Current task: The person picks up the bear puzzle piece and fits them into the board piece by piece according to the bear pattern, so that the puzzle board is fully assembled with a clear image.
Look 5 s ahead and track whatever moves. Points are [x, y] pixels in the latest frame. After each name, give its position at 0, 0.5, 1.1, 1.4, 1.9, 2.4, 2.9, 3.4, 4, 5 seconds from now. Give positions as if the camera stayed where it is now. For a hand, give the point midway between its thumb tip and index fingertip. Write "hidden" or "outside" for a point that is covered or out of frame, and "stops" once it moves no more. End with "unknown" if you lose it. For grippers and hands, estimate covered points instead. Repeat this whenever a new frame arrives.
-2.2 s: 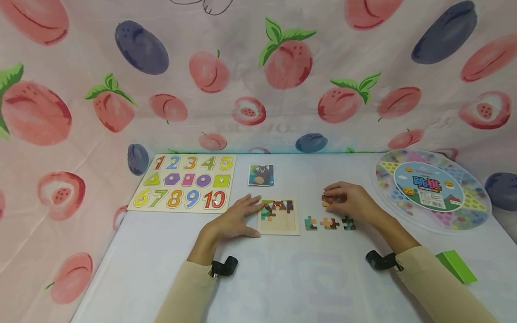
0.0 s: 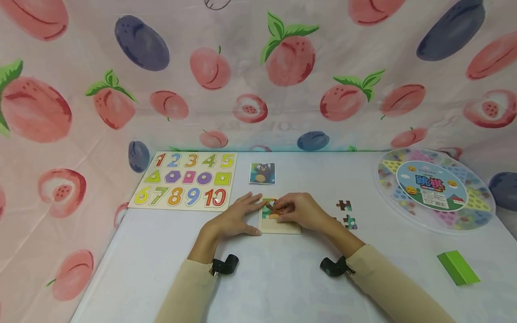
right hand: [277, 214] [276, 214] [277, 215] [277, 215] [277, 215] [279, 212] [306, 200] [339, 197] [344, 205] [345, 205]

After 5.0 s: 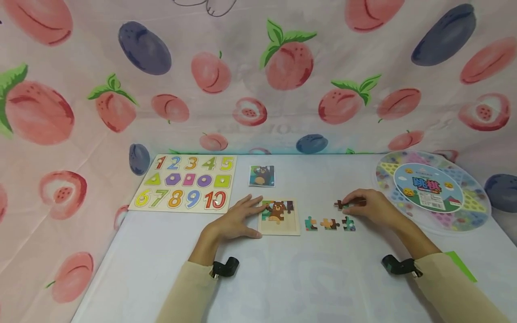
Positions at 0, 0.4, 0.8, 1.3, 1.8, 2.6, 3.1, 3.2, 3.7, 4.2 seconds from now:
dark brown and purple edge puzzle piece: [342, 205] [340, 200] [333, 199] [318, 202] [297, 203] [291, 212] stops
right hand: [344, 206] [344, 202] [338, 201] [321, 202] [300, 204] [289, 215] stops

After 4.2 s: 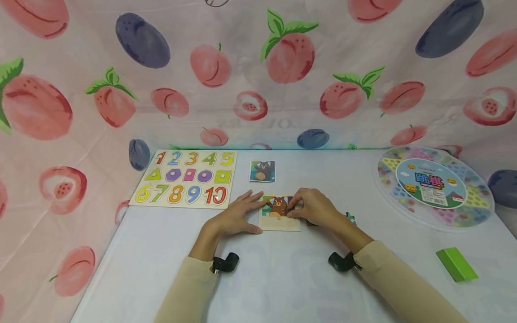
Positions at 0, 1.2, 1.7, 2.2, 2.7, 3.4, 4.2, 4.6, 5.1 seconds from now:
teal and tan corner puzzle piece: [312, 220] [312, 220] [312, 220] [312, 219] [312, 219] [302, 215] [284, 216] [275, 218] [270, 219]
right hand: [289, 213] [303, 206] [317, 217] [312, 223] [311, 223] [302, 216] [284, 218] [276, 221] [271, 221]

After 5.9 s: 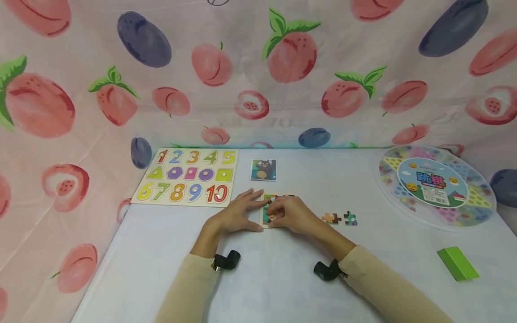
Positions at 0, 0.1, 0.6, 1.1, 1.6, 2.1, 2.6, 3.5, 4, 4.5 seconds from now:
tan and brown bear belly puzzle piece: [332, 218] [332, 218] [332, 218] [332, 218] [332, 218] [332, 218] [332, 218] [331, 218] [330, 218] [315, 207]
right hand: [268, 219] [268, 220] [269, 219] [270, 219] [277, 213] [300, 199] [325, 205] [331, 220] [330, 219] [317, 211]

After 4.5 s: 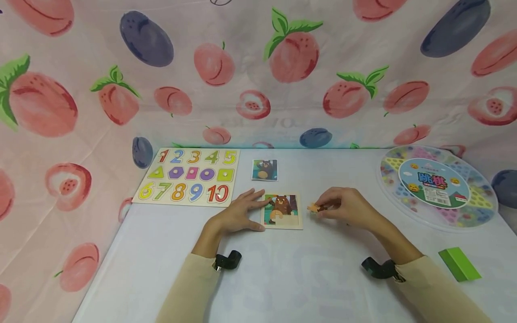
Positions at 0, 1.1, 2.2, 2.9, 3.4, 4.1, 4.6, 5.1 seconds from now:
tan and brown bear belly puzzle piece: [317, 207] [286, 216] [282, 218] stops
right hand: [318, 212] [283, 218] [282, 222] [281, 218] [287, 217] [326, 206] [347, 215] [348, 218]

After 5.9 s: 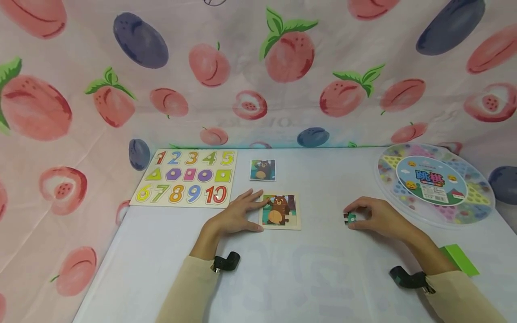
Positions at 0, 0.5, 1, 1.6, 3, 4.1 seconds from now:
teal and dark green corner puzzle piece: [350, 217] [339, 209] [326, 202] [304, 211] [292, 219] [293, 219]
right hand: [346, 218] [337, 210] [325, 203] [303, 213] [291, 221] [292, 221]

